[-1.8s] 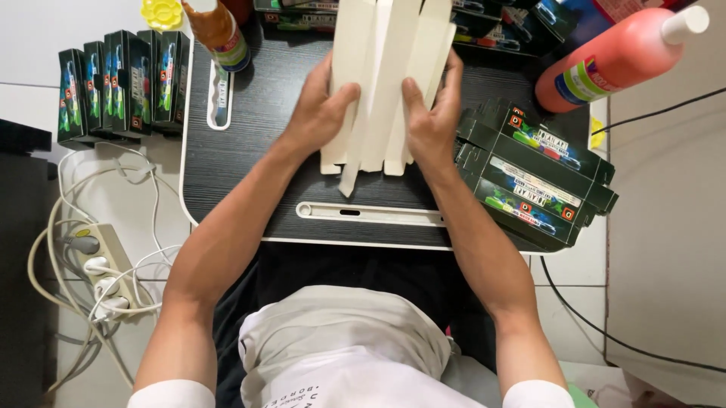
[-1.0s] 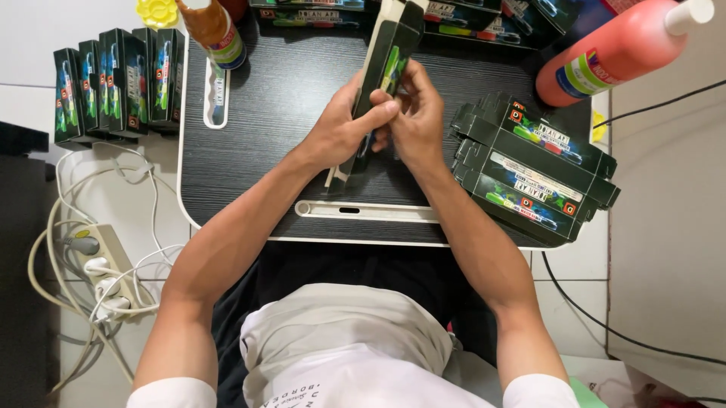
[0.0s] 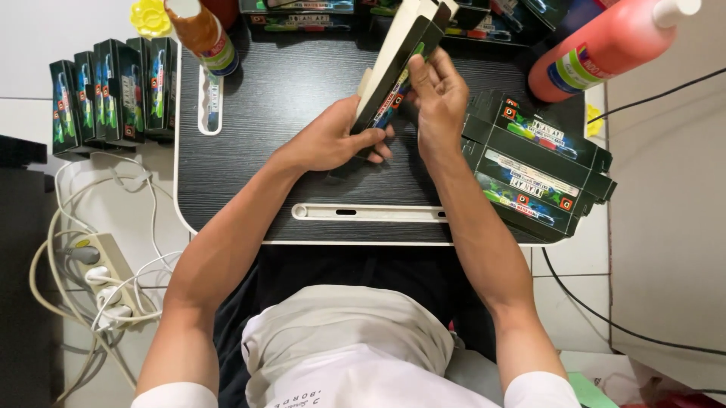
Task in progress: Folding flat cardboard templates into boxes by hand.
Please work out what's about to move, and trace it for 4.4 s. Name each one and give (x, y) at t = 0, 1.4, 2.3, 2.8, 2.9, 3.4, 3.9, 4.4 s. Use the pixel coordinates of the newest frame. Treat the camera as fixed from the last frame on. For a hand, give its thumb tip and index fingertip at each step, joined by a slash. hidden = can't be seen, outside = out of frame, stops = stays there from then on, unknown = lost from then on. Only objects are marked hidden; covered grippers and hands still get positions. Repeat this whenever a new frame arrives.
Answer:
dark green printed cardboard box template: (392, 77) (389, 108) (384, 104) (379, 112) (377, 108) (374, 101) (380, 101) (375, 119)
left hand: (388, 131)/(391, 119) (369, 101)/(353, 33) (369, 146)/(349, 78) (378, 148)/(360, 112) (377, 142)/(360, 110) (374, 124)/(373, 115) (364, 150)/(372, 106) (355, 142)/(339, 110)
right hand: (412, 60)/(411, 45) (403, 72)/(405, 60) (411, 78)/(422, 74) (412, 110)/(403, 119) (416, 107)/(404, 115) (418, 106)/(413, 107) (408, 101)/(399, 111) (400, 113)/(387, 129)

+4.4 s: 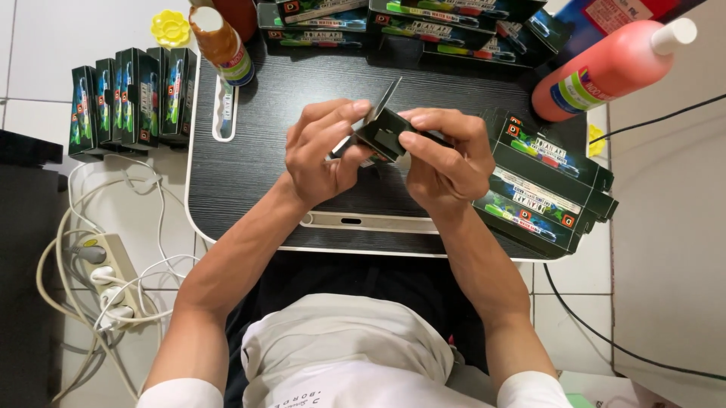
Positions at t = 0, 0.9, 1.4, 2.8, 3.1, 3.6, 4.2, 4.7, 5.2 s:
dark green printed cardboard box template: (386, 131) (388, 141) (404, 133) (395, 65) (374, 57) (378, 58) (380, 65) (390, 64) (397, 67)
left hand: (365, 152)/(352, 122) (375, 164)/(382, 141) (399, 166)/(393, 158) (385, 136)/(351, 123) (372, 118)/(349, 111) (380, 116)/(355, 114) (380, 120)/(352, 120) (383, 122)/(361, 120) (387, 128)/(361, 123)
right hand: (410, 127)/(397, 141) (418, 124)/(408, 121) (437, 133)/(428, 124) (425, 143)/(440, 96) (375, 111)/(384, 101) (380, 108)/(380, 113) (374, 117)/(381, 107) (374, 120)/(380, 113) (437, 105)/(435, 61)

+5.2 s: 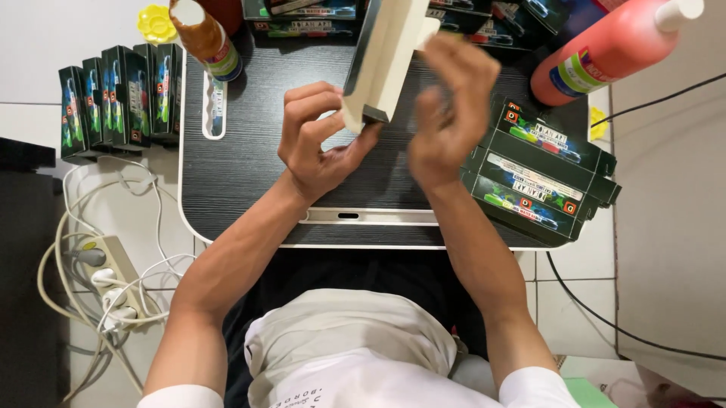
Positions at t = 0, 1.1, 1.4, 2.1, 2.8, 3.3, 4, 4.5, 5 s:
dark green printed cardboard box template: (386, 57) (372, 106) (373, 107) (377, 119) (364, 124) (425, 65) (384, 47) (371, 49) (366, 57)
left hand: (378, 121)/(350, 117) (358, 118)/(363, 79) (363, 112)/(367, 84) (366, 115)/(272, 58) (350, 151)/(340, 146) (367, 135)/(340, 114) (363, 108)/(348, 107) (358, 105)/(348, 110) (300, 83)/(287, 24)
right hand: (428, 95)/(425, 48) (401, 89)/(393, 78) (399, 93)/(397, 77) (373, 123)/(379, 96) (372, 156)/(376, 133) (398, 123)/(381, 128) (388, 111)/(403, 112) (371, 118)/(370, 105) (373, 114)/(358, 111)

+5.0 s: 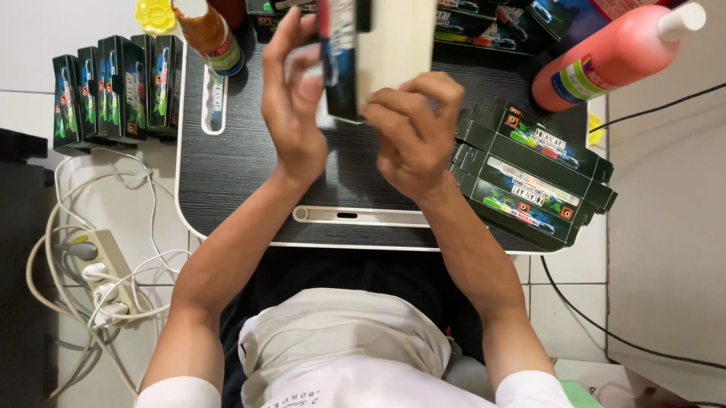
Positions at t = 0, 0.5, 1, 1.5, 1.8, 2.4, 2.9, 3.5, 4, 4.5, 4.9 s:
dark green printed cardboard box template: (374, 54) (354, 53) (325, 39) (370, 41) (384, 53) (374, 66) (372, 67) (374, 73) stops
left hand: (307, 79)/(294, 19) (309, 65)/(330, 47) (302, 66)/(299, 41) (350, 71)/(352, 47) (316, 47)/(315, 39) (312, 71)/(313, 65) (312, 73)/(316, 64) (329, 88)/(320, 65) (310, 77)/(312, 63) (314, 79)/(318, 62) (323, 62)/(312, 54)
right hand: (379, 112)/(364, 109) (357, 111)/(350, 128) (375, 78)/(406, 84) (404, 79)/(438, 56) (441, 73)/(460, 49) (437, 77)/(445, 64) (426, 79)/(438, 69) (418, 94)/(434, 71) (437, 86)/(438, 62) (431, 71)/(428, 73) (429, 71)/(441, 70)

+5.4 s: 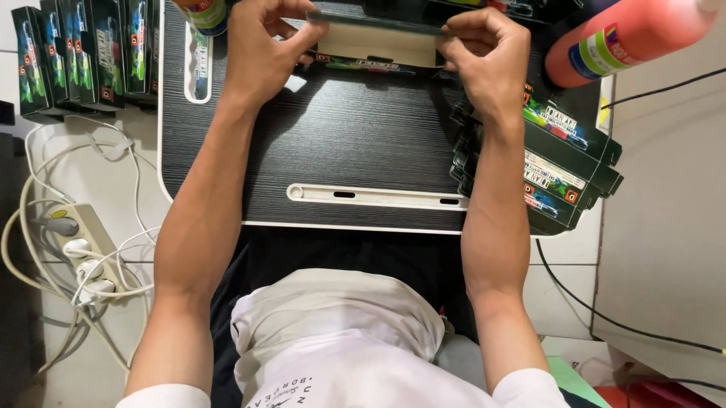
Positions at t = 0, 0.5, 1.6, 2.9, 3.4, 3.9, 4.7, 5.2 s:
dark green printed cardboard box template: (377, 43) (378, 45) (374, 45) (378, 46) (361, 36) hidden hidden hidden
left hand: (324, 23)/(314, 17) (330, 33)/(316, 16) (326, 45)/(310, 26) (334, 52)/(319, 29) (316, 63)/(288, 38) unknown
right hand: (436, 41)/(447, 29) (454, 49)/(440, 31) (427, 55)/(434, 36) (433, 53)/(436, 32) (440, 20)/(443, 18) (422, 29)/(429, 29) (417, 40)/(422, 35) (443, 44)/(453, 31)

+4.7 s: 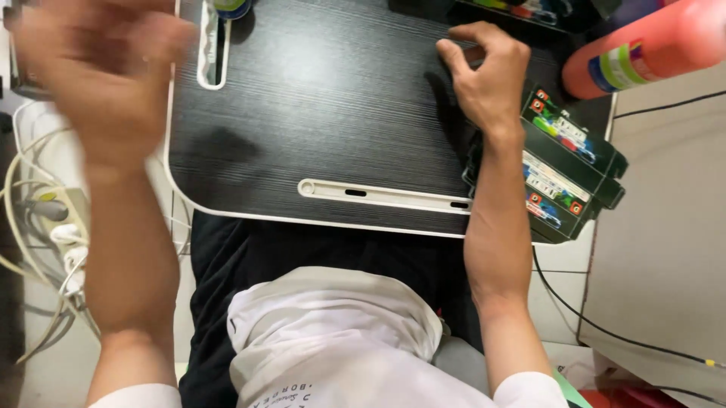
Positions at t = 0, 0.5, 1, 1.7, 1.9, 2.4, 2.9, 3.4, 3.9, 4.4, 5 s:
dark green printed cardboard box template: (552, 167) (552, 167) (554, 159) (558, 156) (640, 194) (431, 91) (371, 91) (366, 89) (383, 85) (380, 80) (372, 87)
left hand: (166, 15)/(147, 8) (397, 84)/(392, 81) (394, 84)/(389, 78) (394, 88)/(387, 86) (393, 82)/(387, 83) (362, 67)/(370, 46) (311, 51)/(328, 35) (311, 49)/(332, 43) (325, 43)/(328, 32) (382, 144)/(378, 131) (390, 144)/(381, 141)
right hand: (440, 40)/(446, 36) (472, 47)/(483, 34) (495, 210)/(527, 163) (568, 188)/(556, 173) (670, 189)/(679, 193) (470, 125)/(519, 104) (422, 179)/(408, 115) (407, 170)/(407, 89) (414, 131)/(410, 129) (396, 130)/(401, 132) (392, 130)/(410, 125)

